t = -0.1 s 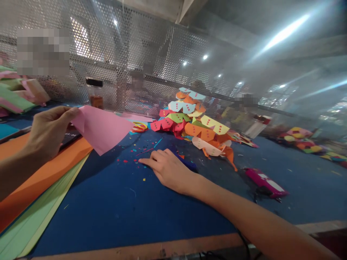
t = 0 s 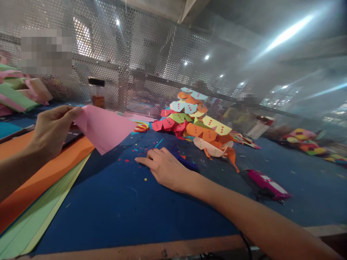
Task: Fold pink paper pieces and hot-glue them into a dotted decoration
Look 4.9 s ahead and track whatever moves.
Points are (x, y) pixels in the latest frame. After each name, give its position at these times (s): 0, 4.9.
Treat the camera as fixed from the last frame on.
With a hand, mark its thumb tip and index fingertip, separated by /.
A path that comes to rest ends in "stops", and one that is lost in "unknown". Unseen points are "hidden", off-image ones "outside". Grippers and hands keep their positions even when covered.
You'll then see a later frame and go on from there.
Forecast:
blue hot glue gun: (184, 160) (201, 172)
right hand: (150, 164)/(136, 160) (214, 178)/(210, 170)

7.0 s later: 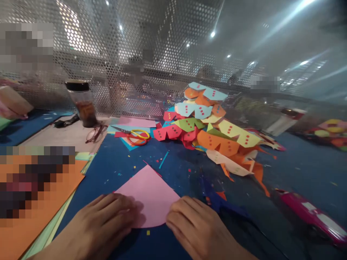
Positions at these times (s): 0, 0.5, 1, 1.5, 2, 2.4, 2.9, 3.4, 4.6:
pink paper triangle: (149, 199) (150, 199) (148, 197) (144, 196) (144, 195) stops
left hand: (130, 225)/(142, 217) (125, 225)/(140, 215) (126, 222)/(137, 213) (127, 221)/(131, 217) (126, 213)/(122, 220) (127, 214)/(125, 217) (120, 221)/(137, 225) (120, 222)/(134, 224) unknown
right hand: (173, 219)/(170, 228) (172, 218)/(169, 225) (168, 217)/(167, 226) (160, 216)/(162, 217) (158, 210)/(162, 214) stops

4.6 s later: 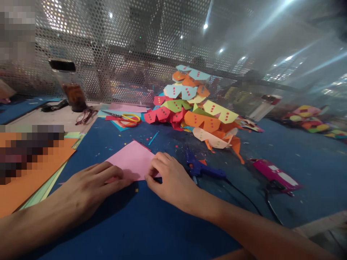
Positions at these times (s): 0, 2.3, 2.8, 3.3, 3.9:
right hand: (150, 174)/(151, 176) (154, 174)/(156, 177) (157, 174)/(159, 177) (162, 173)/(164, 177) (164, 174)/(167, 178)

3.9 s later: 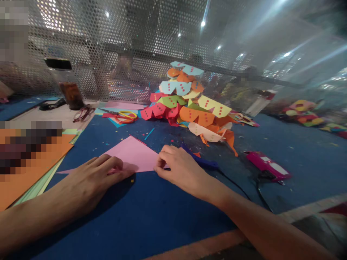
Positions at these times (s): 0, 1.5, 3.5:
right hand: (159, 166)/(162, 169) (166, 166)/(167, 170) (171, 163)/(175, 167)

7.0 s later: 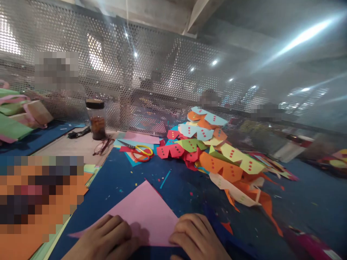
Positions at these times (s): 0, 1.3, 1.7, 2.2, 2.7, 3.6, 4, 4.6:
pink paper triangle: (146, 215) (149, 207) (149, 206) (148, 204) (146, 205) stops
left hand: (130, 251)/(148, 243) (127, 224)/(123, 229) (126, 224)/(122, 227) (121, 219)/(114, 227) (112, 216)/(105, 224) (101, 216)/(101, 219) (100, 215)/(99, 220) (103, 217)/(103, 219)
right hand: (172, 249)/(171, 243) (159, 231)/(163, 235) (156, 225)/(160, 233) (158, 221)/(161, 231) (159, 222)/(161, 230) stops

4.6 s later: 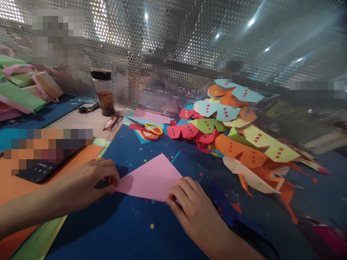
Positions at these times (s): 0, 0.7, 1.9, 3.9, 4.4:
left hand: (115, 185)/(116, 187) (129, 186)/(123, 195) (130, 202)/(148, 201) (121, 195)/(135, 201) (127, 189)/(131, 195)

